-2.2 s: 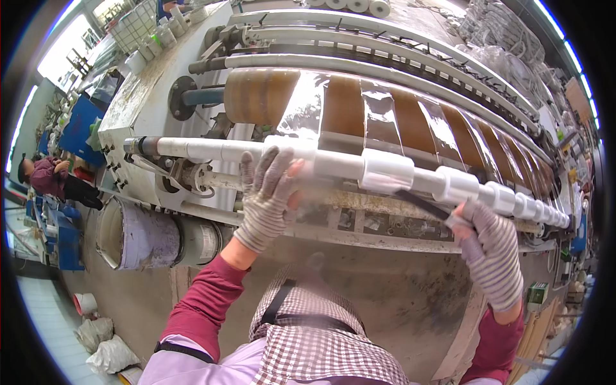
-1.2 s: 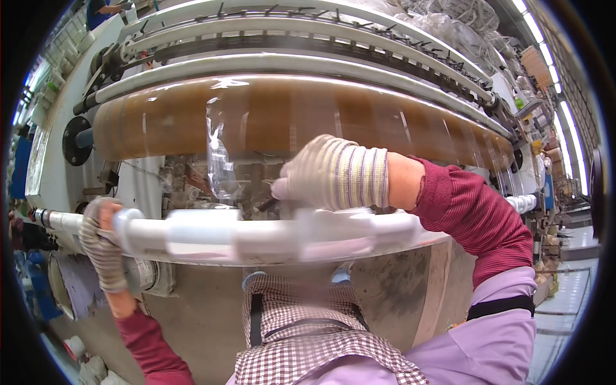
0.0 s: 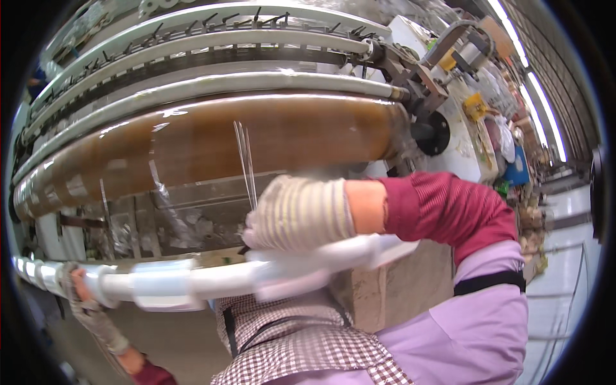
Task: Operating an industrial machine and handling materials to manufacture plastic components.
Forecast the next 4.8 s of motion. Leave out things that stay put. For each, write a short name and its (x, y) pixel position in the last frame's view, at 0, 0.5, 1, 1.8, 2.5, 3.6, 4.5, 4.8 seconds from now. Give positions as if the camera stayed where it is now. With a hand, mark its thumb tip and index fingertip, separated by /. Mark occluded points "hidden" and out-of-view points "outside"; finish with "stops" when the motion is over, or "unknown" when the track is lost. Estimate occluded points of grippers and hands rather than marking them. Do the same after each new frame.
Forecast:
black-bladed knife: hidden hidden (432, 137) (178, 179) hidden hidden hidden hidden
steel winding shaft: (116, 286) (116, 286) (116, 286) (116, 286) (116, 286) (116, 286) (72, 240) (72, 319)
left hand: (83, 283)/(80, 268) (57, 278)/(61, 271) (69, 286)/(72, 274) (242, 240)/(239, 237) (96, 351)/(92, 345) unknown
right hand: (273, 240)/(270, 235) (444, 212)/(431, 202) (453, 153)/(446, 147) (241, 158)/(225, 143) unknown

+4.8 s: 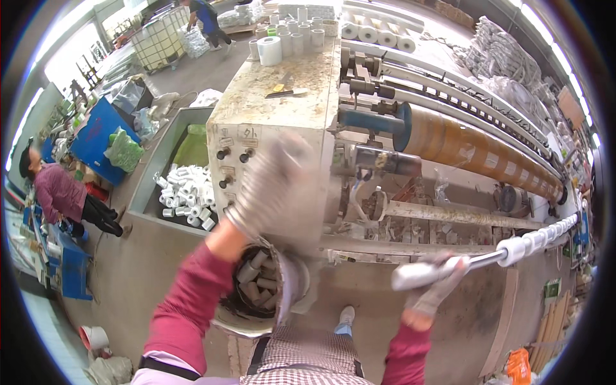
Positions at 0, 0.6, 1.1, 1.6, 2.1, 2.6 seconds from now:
steel winding shaft: (527, 244) (532, 262) stops
short cardboard spacer tube: (287, 154) (248, 90) stops
bunch of three film rolls: (531, 242) (531, 242) (501, 256) (426, 323) (225, 302) (216, 274)
left hand: (310, 164)/(311, 151) (243, 110)/(221, 96) (448, 296)/(430, 258) (329, 344)/(312, 298) (189, 297)/(181, 273) (221, 294)/(216, 247)
right hand: (468, 259)/(451, 257) (351, 312)/(346, 289) (553, 245)/(543, 237) (506, 287)/(496, 279) (284, 300)/(296, 288) (223, 268)/(239, 257)

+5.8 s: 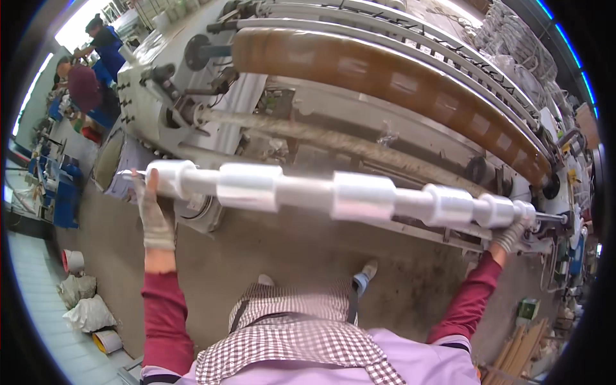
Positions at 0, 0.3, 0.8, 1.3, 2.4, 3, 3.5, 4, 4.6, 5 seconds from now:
bunch of three film rolls: (250, 187) (200, 185) (75, 161) (61, 148) hidden hidden hidden hidden hidden hidden
bunch of three film rolls: (494, 212) (449, 204) (449, 204) (449, 204) (449, 204) (462, 221) (130, 181) (90, 165) hidden hidden
left hand: (144, 179)/(149, 166) (128, 173)/(132, 158) (101, 181)/(102, 164) (91, 171)/(88, 159) (106, 174)/(140, 157) (128, 168)/(150, 155) (117, 184)/(137, 161) (91, 176)/(92, 170) (69, 154)/(78, 148) (97, 278)/(103, 279)
right hand: (520, 205)/(514, 200) (386, 230)/(353, 206) (225, 185)/(220, 167) (111, 157)/(120, 151) (222, 222)/(229, 217) (507, 226)/(500, 213) (168, 184)/(211, 171) (114, 162)/(126, 153) (83, 118)/(90, 113) (84, 226)/(89, 225)

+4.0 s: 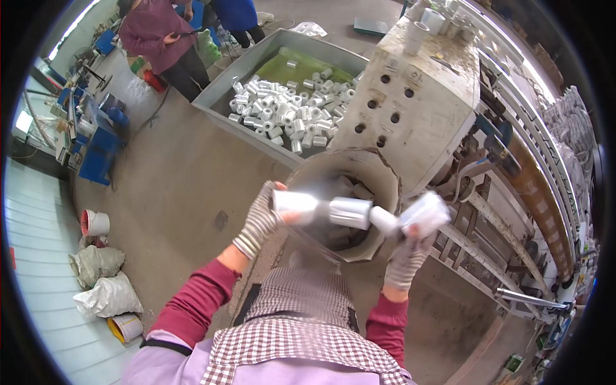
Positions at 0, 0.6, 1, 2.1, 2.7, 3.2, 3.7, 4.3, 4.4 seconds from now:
left hand: (300, 213)/(286, 192) (240, 143)/(260, 132) (224, 337)/(227, 332) outside outside outside outside (222, 372)/(225, 367) (221, 366)/(223, 362)
right hand: (408, 228)/(428, 221) (368, 104)/(353, 92) (224, 275)/(226, 268) (172, 378)/(169, 380) outside outside outside outside outside

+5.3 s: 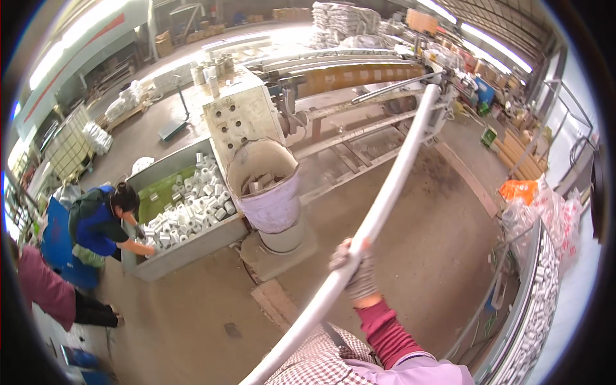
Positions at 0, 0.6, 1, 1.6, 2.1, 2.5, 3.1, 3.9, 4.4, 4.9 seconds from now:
long metal rod: (351, 260) (230, 262) (228, 236) (224, 223) (266, 172) (265, 186) (267, 346) outside outside outside
row of white core tubes: (371, 226) (279, 234) (282, 217) (272, 188) (388, 110) (402, 89) stops
left hand: outside (118, 334)/(119, 331) (104, 327)/(104, 323) (114, 300)/(112, 296) (142, 259)/(136, 257) (145, 282)/(147, 278) outside outside outside outside
right hand: (367, 238)/(351, 244) (196, 271)/(193, 274) (192, 243)/(190, 247) (165, 242)/(162, 236) (335, 126)/(328, 135) (264, 254)/(264, 253) (247, 360)/(257, 357) unknown

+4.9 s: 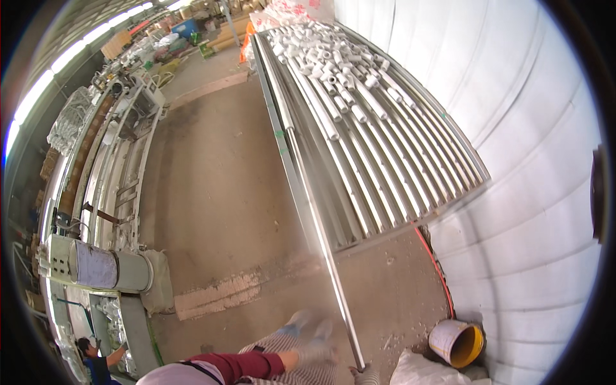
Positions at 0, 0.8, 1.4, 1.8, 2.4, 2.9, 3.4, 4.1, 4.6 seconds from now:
steel winding shaft: (77, 145) (77, 145) (77, 145) (77, 145) (77, 145) (77, 145) (77, 145) (81, 159) (79, 158)
short cardboard spacer tube: (44, 264) (44, 264) (44, 264) (44, 264) (44, 264) (44, 274) (62, 200) (72, 186) (70, 190)
long metal rod: (316, 217) (319, 177) hidden hidden hidden hidden hidden hidden hidden
left hand: (336, 345)/(340, 347) (330, 312)/(333, 312) (176, 308)/(183, 306) (92, 259)/(93, 259) (52, 263)/(51, 275) (61, 282)/(63, 283) (69, 206)/(67, 204) (70, 267)/(71, 270) (75, 277)/(76, 281)
right hand: (349, 367)/(360, 368) (358, 331)/(369, 317) (253, 261)/(249, 239) (240, 238)/(236, 225) (116, 196)/(117, 193) (134, 187)/(134, 185) (112, 193)/(114, 192) (70, 177)/(74, 181) (67, 179)/(73, 181)

